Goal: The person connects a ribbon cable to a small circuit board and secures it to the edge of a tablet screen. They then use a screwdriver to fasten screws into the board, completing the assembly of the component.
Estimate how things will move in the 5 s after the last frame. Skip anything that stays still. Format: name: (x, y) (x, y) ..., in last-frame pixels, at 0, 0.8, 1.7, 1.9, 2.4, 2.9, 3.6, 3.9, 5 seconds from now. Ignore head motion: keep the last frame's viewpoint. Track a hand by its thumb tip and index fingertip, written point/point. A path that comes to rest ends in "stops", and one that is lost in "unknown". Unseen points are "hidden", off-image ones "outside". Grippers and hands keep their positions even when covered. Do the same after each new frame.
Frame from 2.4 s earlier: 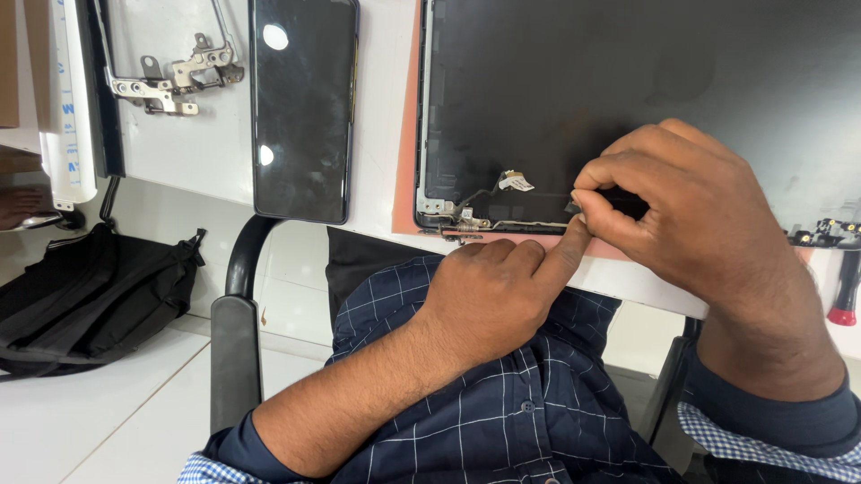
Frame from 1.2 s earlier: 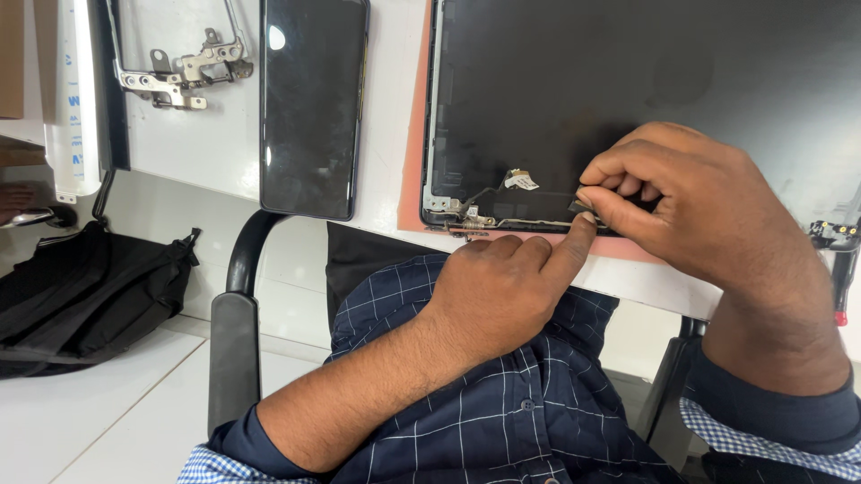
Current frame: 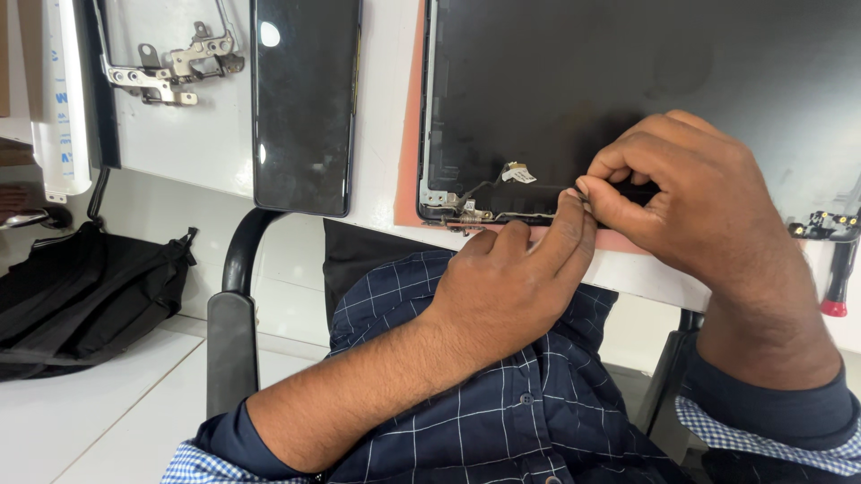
thin display cable with ribbon connectors: (525, 215) (523, 217) (524, 217) (525, 218) (527, 216) (538, 213) (554, 217) (549, 216) (511, 212)
left hand: (558, 243)/(578, 206) (556, 244)/(573, 209) (556, 245)/(573, 207) (560, 248)/(576, 210) (561, 254)/(592, 207) (577, 248)/(604, 208) (541, 261)/(556, 239) (517, 281)/(512, 270) (434, 191)/(402, 144)
right hand: (584, 186)/(603, 178) (582, 183)/(603, 172) (581, 185)/(610, 166) (580, 185)/(610, 165) (605, 167)/(625, 159) (662, 170)/(678, 161) (642, 235)/(646, 222) (627, 237)/(627, 234) (516, 257)/(510, 235)

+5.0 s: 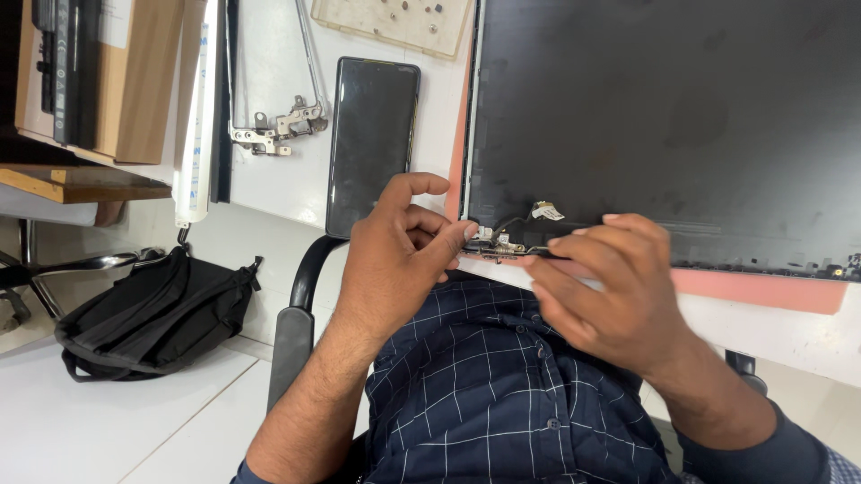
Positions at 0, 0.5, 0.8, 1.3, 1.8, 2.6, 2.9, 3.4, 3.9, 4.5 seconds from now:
black screwdriver with red cap: hidden hidden hidden hidden hidden hidden outside outside (821, 285) (633, 285)
left hand: (469, 229)/(444, 190) (464, 223)/(443, 186) (464, 224)/(443, 188) (456, 224)/(442, 183) (457, 226)/(445, 188) (343, 54)/(334, 35) outside outside (497, 250)/(509, 230) (479, 215)/(491, 185)
right hand: (542, 289)/(535, 268) (516, 267)/(518, 257) (519, 260)/(518, 251) (527, 258)/(530, 259) (526, 259)/(529, 260) (809, 275)/(833, 269) (852, 293)/outside outside (853, 350)/(856, 320) (636, 295)/(660, 260)

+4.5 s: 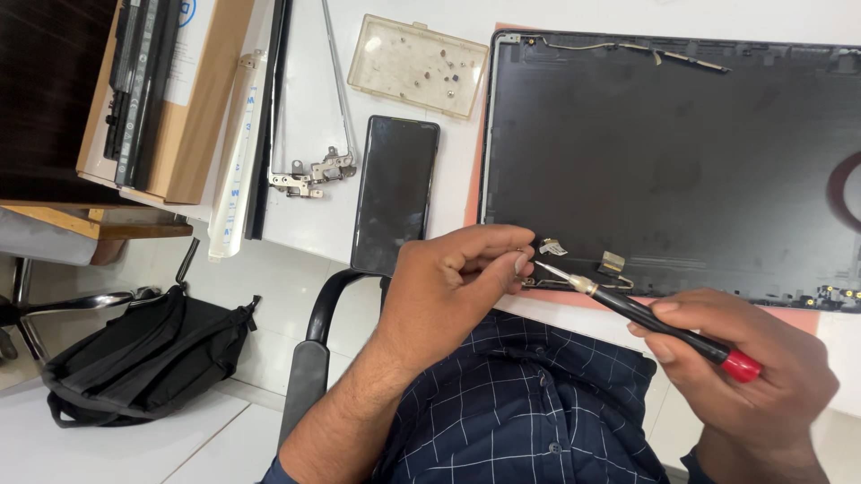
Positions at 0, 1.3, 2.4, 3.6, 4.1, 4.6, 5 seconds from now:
black screwdriver with red cap: (648, 319) (622, 285) (523, 270) (495, 265) (482, 265) (474, 267) (488, 266)
tiny metal screw: (530, 261) (518, 241) (460, 268) hidden hidden hidden hidden
left hand: (519, 258)/(528, 233) (511, 252)/(519, 224) (460, 261)/(454, 219) stops
right hand: (654, 327)/(672, 297) (617, 299)/(654, 275) (533, 287)/(524, 235) (484, 287)/(481, 216) (470, 287)/(461, 222) (469, 297)/(452, 233) (473, 284)/(465, 221)

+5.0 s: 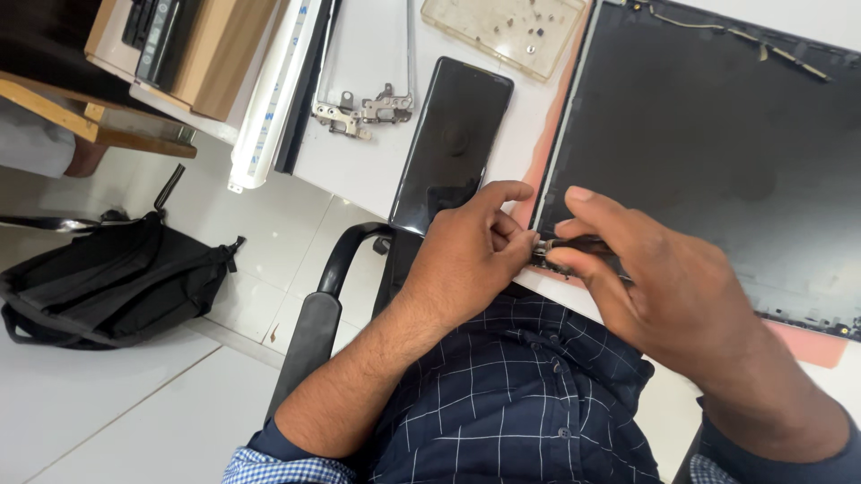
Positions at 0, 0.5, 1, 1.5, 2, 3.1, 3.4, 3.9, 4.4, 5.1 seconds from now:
black screwdriver with red cap: (587, 246) (584, 249) (568, 257) (762, 278) (818, 264) (736, 308) (714, 313) (659, 258) (604, 256) (596, 240)
tiny metal screw: hidden hidden hidden hidden hidden (586, 233) (600, 229) (576, 238) (539, 245) hidden
left hand: (528, 239)/(526, 193) (530, 240)/(527, 195) (528, 239)/(527, 196) (519, 102)/(516, 72) (520, 15)/(512, 5) (568, 235)/(589, 216) (569, 237)/(584, 214) (537, 234)/(529, 183) (529, 243)/(526, 184) (533, 243)/(525, 185)
right hand: (554, 262)/(581, 193) (549, 262)/(585, 203) (547, 265)/(571, 223) (709, 274)/outside (765, 260)/outside (693, 300)/outside (670, 296)/(795, 281) (627, 265)/(706, 201) (579, 275)/(620, 209) (567, 274)/(610, 190)

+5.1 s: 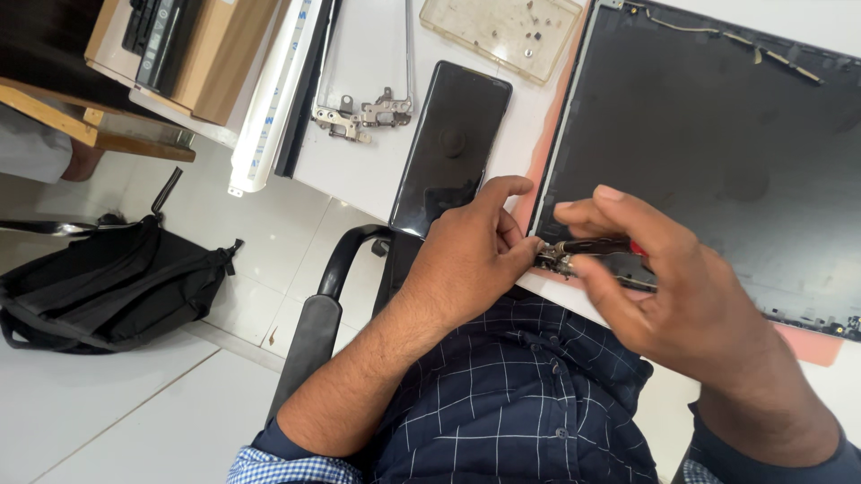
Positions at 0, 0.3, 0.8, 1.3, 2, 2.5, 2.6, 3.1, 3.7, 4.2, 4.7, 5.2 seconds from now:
black screwdriver with red cap: (597, 246) (590, 252) (591, 252) (591, 246) (582, 261) (582, 262) (583, 263) (749, 263) (853, 236) outside (845, 292) (794, 270)
tiny metal screw: hidden hidden hidden hidden hidden hidden hidden hidden hidden hidden (660, 225) (636, 216)
left hand: (534, 248)/(526, 190) (534, 249)/(526, 191) (536, 250)/(528, 191) (533, 250)/(525, 192) (532, 250)/(525, 189) (534, 249)/(528, 189) (534, 251)/(527, 191) (533, 172)/(531, 128) outside (649, 189)/(662, 174) (643, 223)/(653, 205) (625, 211)/(636, 199)
right hand: (569, 280)/(612, 197) (562, 282)/(607, 206) (560, 272)/(595, 197) (556, 269)/(594, 186) (553, 271)/(590, 204) (562, 279)/(593, 223) (565, 277)/(593, 223) (692, 264)/(840, 216) (789, 239)/outside outside (769, 289)/outside (726, 272)/outside

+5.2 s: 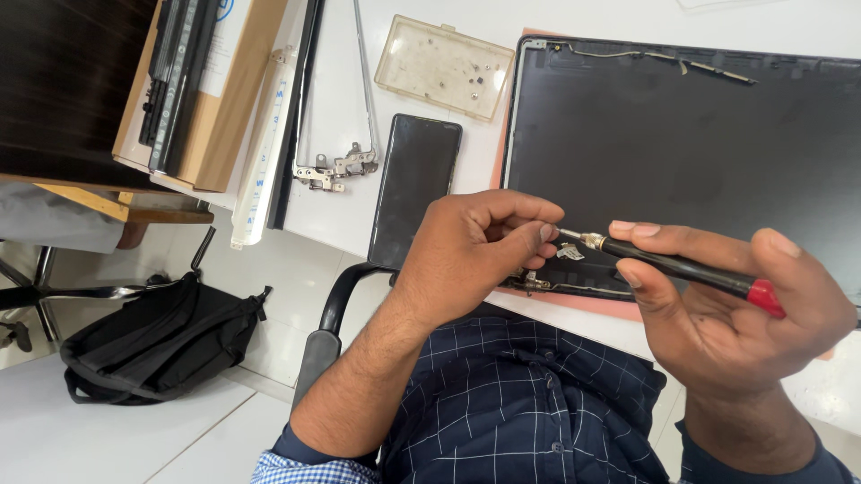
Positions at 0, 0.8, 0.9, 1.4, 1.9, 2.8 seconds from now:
black screwdriver with red cap: (673, 265) (641, 262) (638, 258) (678, 219) (711, 215) (710, 300)
tiny metal screw: (556, 229) (540, 222) (537, 219) hidden hidden hidden
left hand: (541, 225)/(556, 213) (522, 226)/(541, 207) (523, 223)/(540, 204) (461, 117)/(465, 102) (460, 64)/(463, 59) (534, 256)/(550, 220)
right hand: (629, 272)/(761, 232) (607, 270)/(695, 230) (605, 268)/(691, 228) (638, 218)/(763, 171) (669, 208)/(719, 180) (666, 286)/(834, 265)

